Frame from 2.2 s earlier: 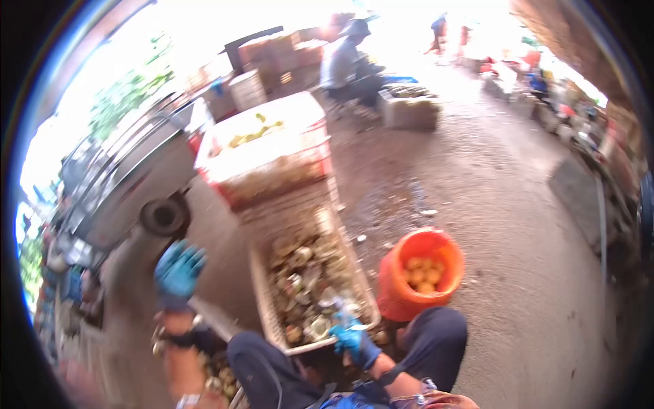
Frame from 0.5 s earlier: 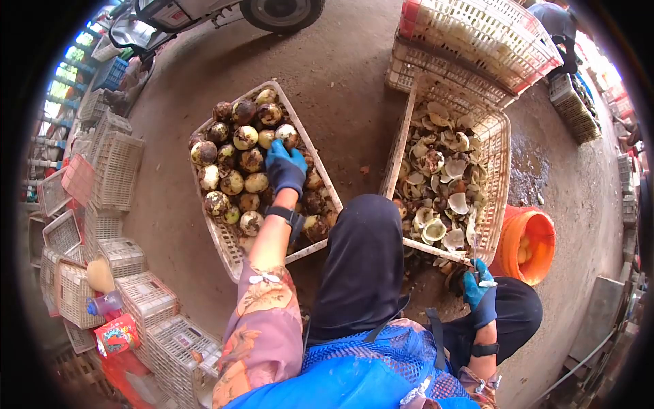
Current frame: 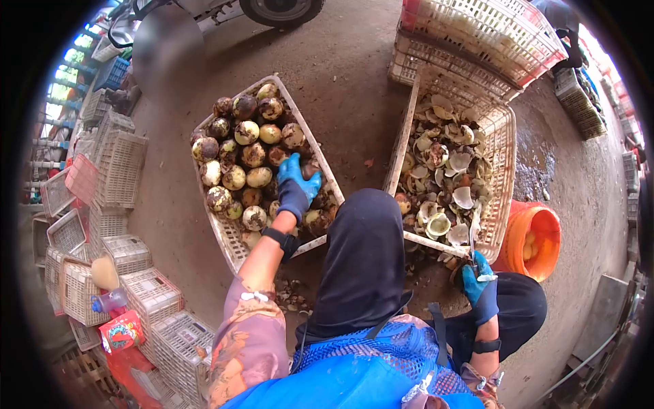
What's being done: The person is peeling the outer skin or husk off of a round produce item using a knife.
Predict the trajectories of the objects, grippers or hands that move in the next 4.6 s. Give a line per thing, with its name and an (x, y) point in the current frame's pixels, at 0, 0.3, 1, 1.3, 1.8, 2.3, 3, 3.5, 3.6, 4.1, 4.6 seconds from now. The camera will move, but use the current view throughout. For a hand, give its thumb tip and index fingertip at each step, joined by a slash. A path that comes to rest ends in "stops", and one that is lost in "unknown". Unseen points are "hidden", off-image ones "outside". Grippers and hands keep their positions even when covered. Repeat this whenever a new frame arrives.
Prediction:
small curved knife: (472, 248) (473, 249) (496, 214) (522, 243) (496, 239) (489, 248) (505, 248) (501, 242) (479, 259) (452, 256) (446, 252)
round onion: (313, 174) (319, 179) (465, 238) (494, 250) (454, 234) (451, 227) (496, 256) (464, 245) (459, 241) (451, 237) (448, 235)
left hand: (317, 172)/(301, 155) (331, 187)/(325, 170) (448, 217)/(454, 195) (475, 229)/(486, 229) (442, 208)/(453, 214) (447, 235)/(443, 204) (484, 248)/(478, 216) (455, 218)/(465, 220) (448, 209)/(461, 213) (438, 204)/(452, 213) (439, 207)/(449, 211)
right hand: (467, 269)/(471, 253) (468, 267)/(472, 252) (467, 260)/(468, 225) (505, 268)/(497, 246) (490, 265)/(490, 252) (486, 272)/(492, 255) (498, 261)/(488, 247) (485, 268)/(494, 250) (479, 272)/(483, 261) (454, 271)/(457, 265) (448, 270)/(454, 257)

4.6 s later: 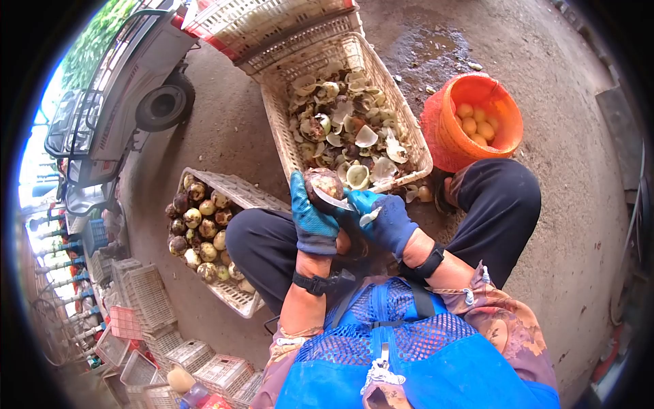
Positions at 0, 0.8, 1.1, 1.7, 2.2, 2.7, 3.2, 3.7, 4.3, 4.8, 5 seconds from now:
small curved knife: (337, 202) (344, 190) (343, 181) (347, 186) (351, 179) (350, 172) (350, 169) (362, 154) (368, 148) (347, 176) (346, 183)
round onion: (323, 189) (336, 189) (333, 188) (340, 189) (344, 184) (344, 183) (347, 180) (341, 182) (344, 177) (325, 184) (322, 185)
left hand: (295, 175)/(317, 169) (311, 176)/(325, 171) (307, 175)/(323, 169) (321, 174)/(331, 171) (325, 171)/(336, 166) (331, 173)/(333, 168) (336, 171)/(340, 167) (331, 180)/(333, 163) (336, 186)/(333, 155) (299, 171)/(324, 164) (293, 175)/(314, 164)
right hand: (352, 215)/(352, 200) (358, 203)/(360, 195) (348, 202)/(352, 192) (359, 200)/(361, 194) (363, 196)/(367, 187) (357, 192)/(358, 186) (361, 190)/(360, 169) (359, 194)/(357, 191) (363, 175)/(354, 177) (355, 198)/(347, 174) (358, 198)/(355, 188)

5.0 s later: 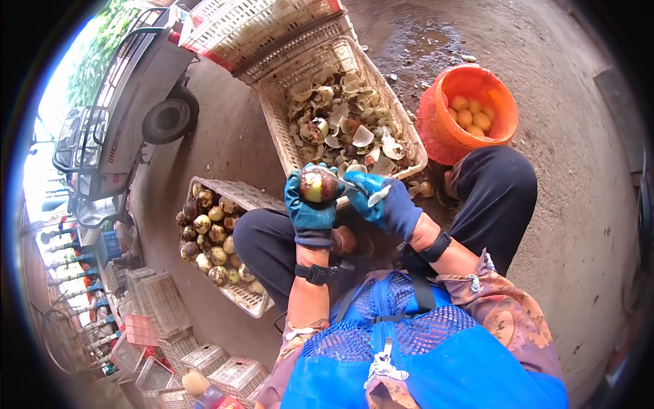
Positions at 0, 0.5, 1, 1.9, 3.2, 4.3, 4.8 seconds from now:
small curved knife: (338, 181) (341, 194) (345, 189) (349, 188) (346, 158) (359, 152) (369, 147)
round onion: (318, 185) (319, 185) (323, 183) (332, 186) (341, 182) (333, 173) (346, 177)
left hand: (290, 177)/(309, 165) (296, 178)/(308, 167) (302, 175)/(310, 164) (317, 174)/(321, 167) (329, 174)/(333, 169) (315, 173)/(322, 157) (349, 185)/(343, 166)
right hand: (350, 195)/(347, 185) (358, 201)/(363, 197) (359, 198)/(365, 198) (369, 197)/(369, 192) (350, 184)/(351, 175) (352, 175)/(345, 170) (364, 165)/(359, 160)

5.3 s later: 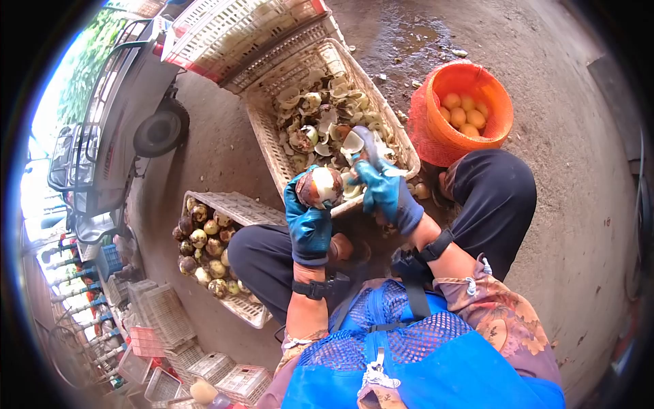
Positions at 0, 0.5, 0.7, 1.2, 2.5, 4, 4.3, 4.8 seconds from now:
small curved knife: (370, 150) (360, 163) (357, 161) (340, 174) (338, 192) (336, 202) (340, 198) (349, 185)
round onion: (321, 187) (330, 186) (331, 187) (320, 195) (317, 191) (310, 196) (318, 195) (298, 194)
left hand: (329, 200)/(310, 176) (334, 203)/(317, 163) (306, 190)/(316, 168) (305, 194)/(310, 180) (294, 191)/(308, 177) (298, 206)/(312, 185) (294, 193)/(318, 179) (276, 194)/(295, 184)
right hand: (355, 190)/(347, 164) (348, 205)/(342, 186) (345, 194)/(338, 174) (341, 201)/(333, 175) (347, 200)/(335, 178) (344, 208)/(335, 188) (347, 206)/(344, 194) (355, 197)/(348, 179)

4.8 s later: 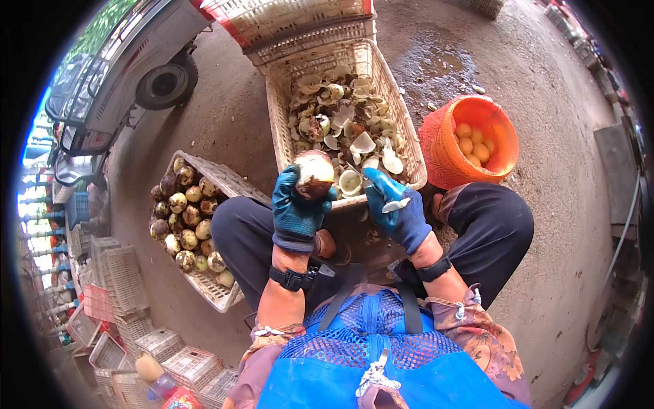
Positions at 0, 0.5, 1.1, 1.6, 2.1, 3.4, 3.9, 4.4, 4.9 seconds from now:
small curved knife: (366, 179) (356, 188) (357, 182) (355, 167) (375, 166) (366, 156) (374, 152) (383, 151) (385, 160)
round onion: (313, 175) (324, 181) (325, 178) (334, 177) (338, 181) (353, 188) (351, 185) (356, 197) (357, 192)
left hand: (290, 169)/(312, 164) (307, 178)/(315, 165) (320, 174)/(325, 165) (323, 174)/(324, 165) (332, 183)/(333, 165) (356, 185)/(337, 155) (343, 180)/(347, 163) (361, 199)/(346, 153) (366, 196)/(332, 142)
right hand: (369, 192)/(367, 173) (373, 198)/(364, 172) (373, 190)/(367, 165) (359, 184)/(357, 172) (372, 171)/(369, 168) (378, 178)/(371, 157) (370, 171)/(367, 151) (368, 177)/(367, 162) (378, 172)/(364, 160)

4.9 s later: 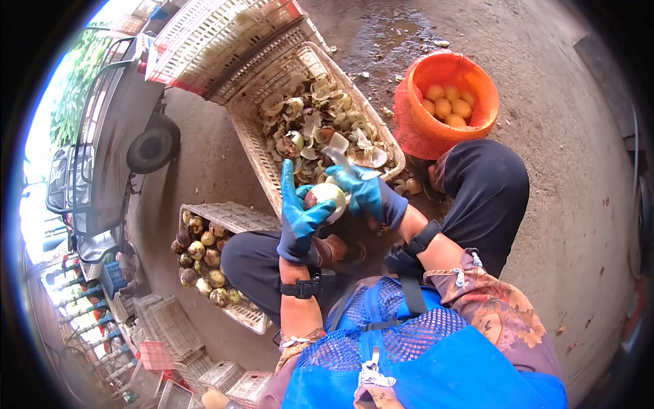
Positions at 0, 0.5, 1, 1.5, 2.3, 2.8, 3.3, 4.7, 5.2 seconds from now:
small curved knife: (342, 163) (352, 165) (318, 194) (319, 194) (322, 195) (335, 159) (342, 157) (327, 189) (329, 182)
round onion: (326, 202) (324, 176) (301, 195) (302, 198) (305, 199) (312, 196) (318, 193) (310, 195) (312, 193)
left hand: (333, 205)/(290, 164) (326, 188)/(315, 169) (288, 197)/(291, 184) (290, 197)/(293, 188) (296, 199)/(296, 186) (301, 198)/(302, 187) (308, 196)/(309, 180) (295, 195)/(303, 182) (301, 194)/(302, 184)
right hand: (337, 179)/(326, 170) (344, 173)/(327, 170) (341, 199)/(322, 179) (346, 205)/(325, 181) (352, 200)/(326, 181) (342, 179)/(335, 159) (334, 172)/(336, 174) (351, 195)/(327, 175) (352, 189)/(329, 167)

